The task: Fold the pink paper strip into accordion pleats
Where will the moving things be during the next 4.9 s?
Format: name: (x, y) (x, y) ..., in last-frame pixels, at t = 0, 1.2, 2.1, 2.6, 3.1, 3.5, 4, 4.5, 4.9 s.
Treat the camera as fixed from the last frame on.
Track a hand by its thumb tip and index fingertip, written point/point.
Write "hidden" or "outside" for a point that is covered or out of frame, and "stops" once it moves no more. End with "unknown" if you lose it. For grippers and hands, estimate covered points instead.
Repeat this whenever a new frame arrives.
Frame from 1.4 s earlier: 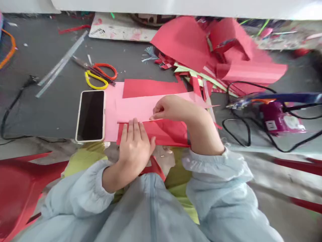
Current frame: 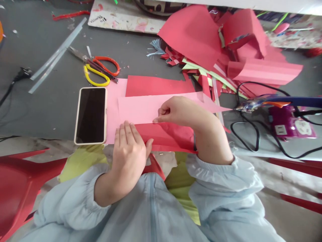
wide pink paper strip: (155, 109) (155, 109) (158, 107) (157, 107) (163, 107) (164, 105) (162, 105) (163, 106) (162, 109)
narrow red paper strip: (223, 126) (223, 126) (223, 126) (223, 126) (223, 126) (223, 126) (231, 108) outside (283, 108)
left hand: (148, 139)/(132, 124) (154, 141)/(143, 125) (152, 140)/(139, 123) (150, 137)/(140, 121) (149, 136)/(140, 121) (149, 135)/(139, 120) (149, 133)/(138, 118) (148, 134)/(140, 119) (149, 138)/(140, 123)
right hand: (155, 120)/(168, 121) (155, 120)/(167, 122) (155, 120)/(168, 120) (152, 118)/(158, 120) (182, 105)/(183, 110) (237, 117)/(234, 119) (230, 117)/(221, 119) outside (222, 106)/(224, 88)

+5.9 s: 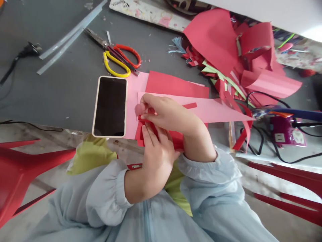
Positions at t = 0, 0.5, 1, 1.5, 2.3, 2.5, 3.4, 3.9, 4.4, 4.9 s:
wide pink paper strip: (189, 111) (191, 111) (206, 111) (181, 108) (191, 108) (189, 108) (186, 108) (186, 108) (185, 107) (173, 104)
narrow red paper strip: (185, 106) (184, 105) (202, 105) (204, 85) (200, 100) stops
left hand: (175, 147)/(163, 124) (171, 142)/(161, 128) (176, 145)/(161, 124) (175, 144)/(161, 122) (166, 140)/(152, 126) (165, 141)/(152, 126) (166, 141)/(150, 127) (163, 140)/(149, 127) (159, 139)/(148, 126) (163, 137)/(147, 125)
right hand: (146, 114)/(145, 113) (145, 115)/(143, 114) (159, 103)/(152, 103) (211, 87)/(204, 83) (162, 118)/(156, 122) (155, 118)/(157, 122) (149, 118)/(147, 122) (149, 117)/(147, 122) (148, 118)/(147, 122) (165, 117)/(165, 122)

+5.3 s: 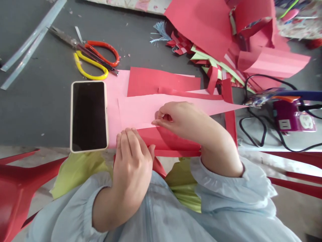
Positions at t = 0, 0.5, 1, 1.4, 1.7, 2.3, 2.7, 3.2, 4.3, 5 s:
wide pink paper strip: (158, 106) (159, 105) (159, 104) (159, 104) (162, 104) (164, 105) (172, 108) stops
left hand: (149, 145)/(134, 130) (151, 142)/(133, 130) (151, 144)/(146, 126) (157, 148)/(147, 128) (157, 148)/(152, 132) (160, 145)/(145, 128) (162, 145)/(151, 125) (165, 146)/(152, 125) (180, 147)/(161, 125) (171, 145)/(157, 124)
right hand: (156, 120)/(159, 125) (156, 120)/(160, 126) (157, 119)/(161, 125) (157, 119)/(161, 125) (160, 119)/(165, 127) (163, 120)/(169, 126) (178, 116)/(185, 123) (177, 117)/(185, 123) (180, 117)/(183, 123) (187, 119)/(189, 123)

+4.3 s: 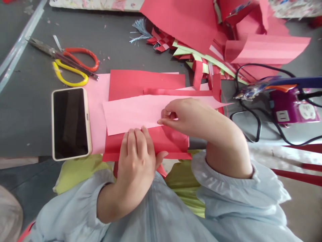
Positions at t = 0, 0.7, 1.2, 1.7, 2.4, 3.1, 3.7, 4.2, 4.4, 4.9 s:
left hand: (165, 150)/(145, 128) (157, 148)/(140, 128) (155, 146)/(141, 128) (155, 148)/(155, 123) (173, 152)/(167, 128) (152, 149)/(122, 131) (151, 149)/(121, 132) (151, 148)/(121, 131) (150, 148)/(121, 131) (158, 149)/(144, 127)
right hand: (164, 119)/(168, 124) (172, 120)/(175, 124) (174, 118)/(183, 124) (176, 118)/(183, 125) (176, 118)/(179, 125) (174, 120)/(182, 127) (175, 120)/(180, 126) (174, 119)/(182, 125) (174, 119)/(181, 125) (176, 118)/(179, 125)

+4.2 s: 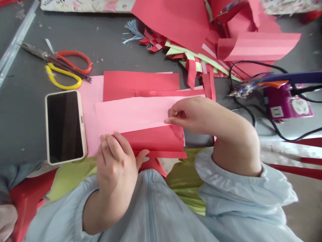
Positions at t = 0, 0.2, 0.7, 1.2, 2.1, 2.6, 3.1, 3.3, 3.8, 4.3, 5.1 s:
wide pink paper strip: (154, 112) (155, 112) (154, 111) (153, 110) (154, 112) (149, 113) stops
left hand: (147, 149)/(116, 133) (146, 149)/(116, 133) (154, 149)/(139, 128) (173, 148)/(163, 126) (153, 146)/(137, 127) (148, 148)/(134, 129) (161, 146)/(150, 127) (161, 147)/(154, 127) (161, 147)/(155, 127) (164, 146)/(162, 123) (187, 148)/(173, 125)
right hand: (169, 119)/(178, 125) (169, 119)/(176, 125) (171, 118)/(175, 125) (172, 117)/(171, 122) (170, 119)/(177, 125) (165, 120)/(171, 127) (171, 121)/(173, 123) (178, 117)/(181, 120) (180, 118)/(181, 121) (181, 118)/(183, 123) (178, 118)/(181, 121)

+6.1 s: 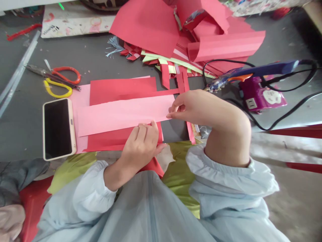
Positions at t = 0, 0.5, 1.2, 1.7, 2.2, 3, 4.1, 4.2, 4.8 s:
wide pink paper strip: (131, 113) (130, 113) (132, 113) (132, 114) (127, 111) (154, 82) (124, 116) (127, 127) (127, 142)
left hand: (166, 146)/(154, 122) (166, 145)/(153, 122) (165, 144)/(152, 123) (165, 149)/(152, 127) (134, 138)/(131, 123) (109, 129)/(112, 122) (86, 119)/(88, 111) (86, 119)/(87, 110) (90, 115)/(91, 107)
right hand: (170, 114)/(171, 117) (165, 114)/(167, 116) (165, 115)/(170, 120) (167, 117)/(168, 120) (171, 103)/(166, 106) (126, 97)/(137, 115) (127, 100)/(137, 107) (125, 109)/(137, 114) (124, 121)/(139, 126)

